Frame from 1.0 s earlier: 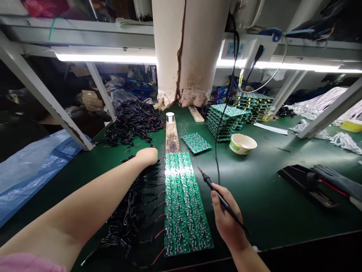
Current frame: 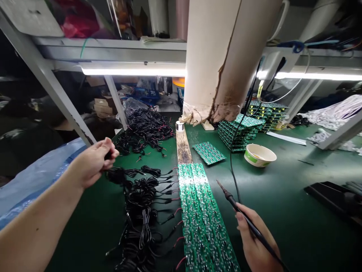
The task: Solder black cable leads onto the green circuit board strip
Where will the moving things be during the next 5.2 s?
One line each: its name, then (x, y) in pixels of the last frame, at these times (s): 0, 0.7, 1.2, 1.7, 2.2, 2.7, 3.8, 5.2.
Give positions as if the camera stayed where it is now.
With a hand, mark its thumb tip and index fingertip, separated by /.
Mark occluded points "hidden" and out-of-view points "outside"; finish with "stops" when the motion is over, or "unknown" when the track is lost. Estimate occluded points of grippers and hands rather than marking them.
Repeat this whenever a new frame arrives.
black soldering iron: (246, 220) (242, 214) (244, 217) (246, 220) (245, 259) (242, 256) (237, 261) outside
bundled black cable: (116, 175) (111, 159) (135, 161) (123, 158) (169, 216) (173, 223) (175, 222) (173, 226)
left hand: (115, 138)/(114, 152) (107, 128)/(110, 136) (166, 155)/(163, 151) (145, 138)/(142, 140) (196, 253)/(193, 258) (200, 256)/(206, 262) (201, 256)/(201, 257) outside

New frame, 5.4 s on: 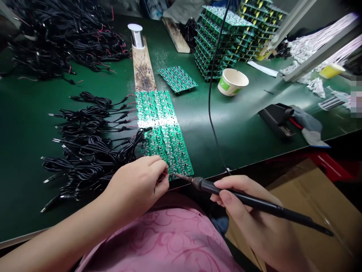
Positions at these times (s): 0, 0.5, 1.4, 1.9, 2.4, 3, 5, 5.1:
black soldering iron: (252, 201) (249, 210) (277, 217) (264, 216) (258, 211) (253, 212) (258, 170) (268, 174)
bundled black cable: (128, 151) (129, 151) (128, 149) (128, 150) (129, 150) (129, 150) (121, 161) (121, 161)
left hand: (165, 174)/(161, 180) (164, 174)/(161, 180) (164, 175)/(163, 177) (165, 178)/(164, 182) (166, 180)/(164, 184) (167, 179)/(164, 184) (118, 106)/(115, 113) (121, 108)/(118, 116)
right hand: (221, 194)/(216, 190) (217, 200)/(212, 195) (243, 204)/(237, 200) (233, 205)/(229, 201) (230, 198)/(223, 196) (222, 201)/(217, 198) (252, 164)/(243, 160) (256, 168)/(247, 164)

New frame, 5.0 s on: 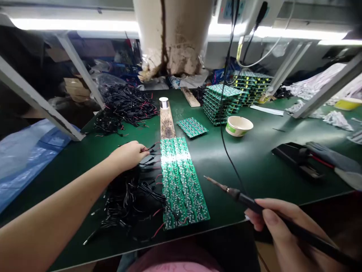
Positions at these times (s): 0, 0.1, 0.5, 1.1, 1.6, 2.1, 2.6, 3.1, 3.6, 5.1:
black soldering iron: (271, 217) (284, 222) (282, 220) (251, 204) (202, 201) (205, 200) (205, 201) (201, 206) (267, 231) (250, 231)
bundled black cable: (126, 208) (126, 208) (126, 208) (131, 213) (125, 200) (123, 205) stops
left hand: (151, 151)/(147, 156) (152, 153)/(148, 157) (139, 180)/(136, 170) (173, 192)/(165, 199) (178, 200)/(178, 207) (178, 202)/(182, 209) (177, 204)/(179, 208) (178, 201)/(178, 206) (180, 196)/(178, 203) (181, 199)/(179, 204)
right hand: (263, 209)/(256, 204) (269, 214)/(261, 209) (266, 209)/(259, 206) (236, 201)/(232, 195) (187, 205)/(189, 187) (191, 207)/(193, 190) (190, 203)/(191, 188) (190, 210)/(186, 197) (240, 216)/(234, 208) (224, 219)/(218, 214)

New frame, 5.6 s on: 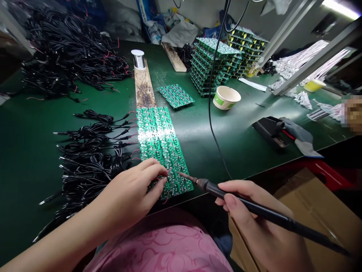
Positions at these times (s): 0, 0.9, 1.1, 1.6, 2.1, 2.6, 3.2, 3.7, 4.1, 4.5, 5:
black soldering iron: (255, 209) (238, 209) (238, 212) (249, 210) (215, 176) (201, 170) (226, 177) (222, 175) (235, 179) (249, 182) (231, 184)
bundled black cable: (89, 172) (89, 172) (89, 172) (89, 172) (86, 176) stops
left hand: (164, 178)/(166, 179) (163, 180)/(161, 184) (163, 180)/(162, 184) (162, 180)/(161, 184) (163, 167)/(161, 173) (161, 164)/(161, 167) (161, 165)/(158, 172) (160, 166)/(156, 173) (161, 166)/(156, 174) (163, 169)/(165, 174) (161, 166)/(159, 173)
right hand: (229, 196)/(222, 193) (213, 200)/(207, 197) (211, 201)/(207, 197) (220, 197)/(214, 194) (198, 174)/(196, 164) (186, 167)/(184, 155) (207, 169)/(202, 170) (204, 168)/(200, 170) (211, 170)/(206, 165) (226, 172)/(223, 170) (212, 177)/(208, 176)

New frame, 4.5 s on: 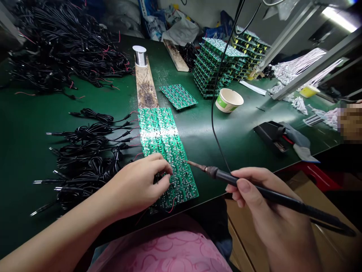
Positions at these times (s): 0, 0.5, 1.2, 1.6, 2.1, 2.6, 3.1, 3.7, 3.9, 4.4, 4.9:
black soldering iron: (263, 193) (244, 194) (238, 192) (253, 200) (258, 182) (239, 179) (195, 161) (222, 164) (222, 170) (224, 170) (233, 171)
bundled black cable: hidden (89, 165) (89, 165) (89, 165) (90, 173) (87, 172) (89, 166) (85, 172) stops
left hand: (168, 175)/(169, 179) (166, 171)/(163, 177) (165, 173)/(161, 180) (166, 173)/(162, 178) (158, 151)/(153, 158) (162, 158)/(159, 160) (171, 160)/(170, 165) (162, 158)/(158, 163) stops
right hand: (238, 181)/(233, 178) (222, 186)/(218, 184) (215, 184)/(211, 186) (227, 187)/(223, 185) (235, 173)/(231, 170) (219, 171)/(215, 171) (182, 162)/(182, 148) (205, 160)/(201, 156) (209, 165)/(204, 164) (203, 166)/(198, 166) (214, 164)/(208, 161)

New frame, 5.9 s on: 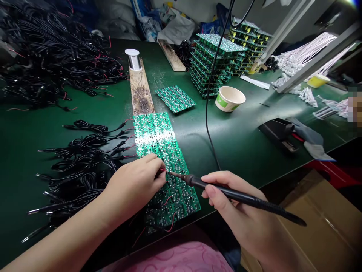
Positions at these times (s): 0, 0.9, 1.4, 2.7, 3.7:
black soldering iron: (232, 194) (184, 169) (214, 164) (221, 167) (218, 174)
left hand: (161, 171)/(159, 174) (162, 172)/(159, 176) (157, 156)/(158, 161) (158, 158)/(156, 163) (156, 159)/(155, 163)
right hand: (209, 187)/(203, 186) (170, 172)/(167, 156) (196, 159)/(191, 153) (203, 162)/(199, 160) (195, 169)/(190, 168)

